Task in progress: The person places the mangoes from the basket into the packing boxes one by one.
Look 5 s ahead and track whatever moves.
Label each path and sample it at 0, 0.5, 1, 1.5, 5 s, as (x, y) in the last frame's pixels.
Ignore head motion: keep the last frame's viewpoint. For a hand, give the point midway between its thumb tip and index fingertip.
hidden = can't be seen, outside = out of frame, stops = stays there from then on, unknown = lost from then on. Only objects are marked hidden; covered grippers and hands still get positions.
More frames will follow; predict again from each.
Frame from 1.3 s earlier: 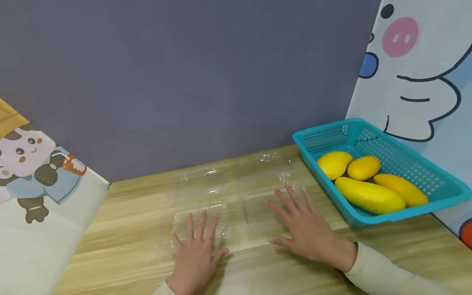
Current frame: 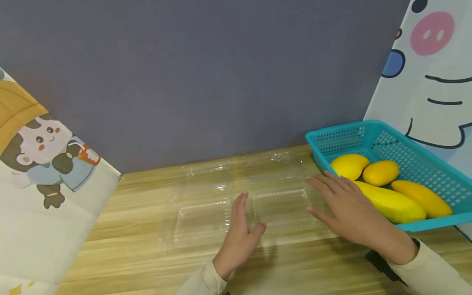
right hand: (310, 196) (334, 189) (346, 188) (366, 195) unknown

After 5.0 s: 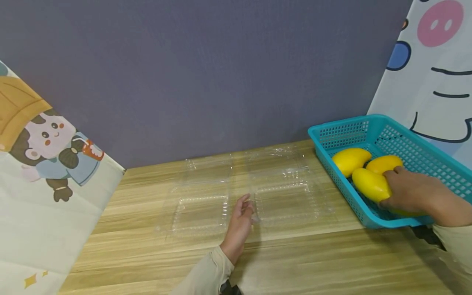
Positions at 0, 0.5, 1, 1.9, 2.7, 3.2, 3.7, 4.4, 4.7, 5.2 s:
long bright yellow mango: hidden (374, 181) (371, 174) (367, 170) (366, 166) (364, 166) (357, 165) (353, 167) stops

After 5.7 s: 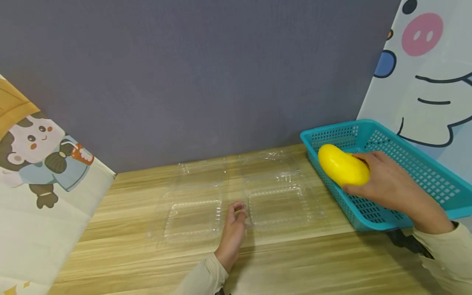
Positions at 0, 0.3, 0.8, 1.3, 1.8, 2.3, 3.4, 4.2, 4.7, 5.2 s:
long bright yellow mango: (344, 167) (344, 166) (343, 168) (338, 170) (329, 171) (321, 172) (296, 188) (284, 196) (281, 199) (278, 200)
right hand: (350, 172) (350, 170) (347, 170) (342, 171) (334, 175) (326, 176) (301, 191) (290, 201) (287, 204) (285, 205)

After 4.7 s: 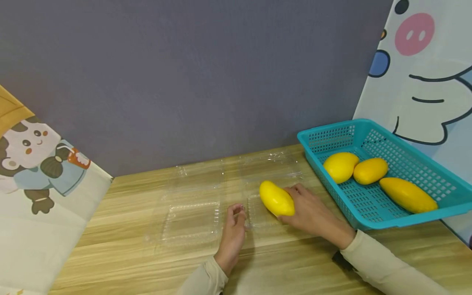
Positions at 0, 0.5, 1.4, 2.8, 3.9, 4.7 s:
long bright yellow mango: (277, 200) (275, 201) (275, 204) (276, 207) (269, 210) (268, 209)
right hand: (284, 205) (282, 206) (281, 207) (283, 207) (274, 211) (273, 210)

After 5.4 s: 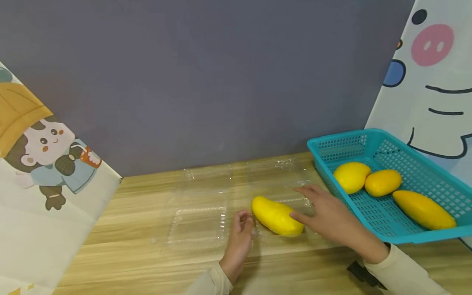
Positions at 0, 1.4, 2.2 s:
right hand: (295, 203) (349, 182) (376, 182)

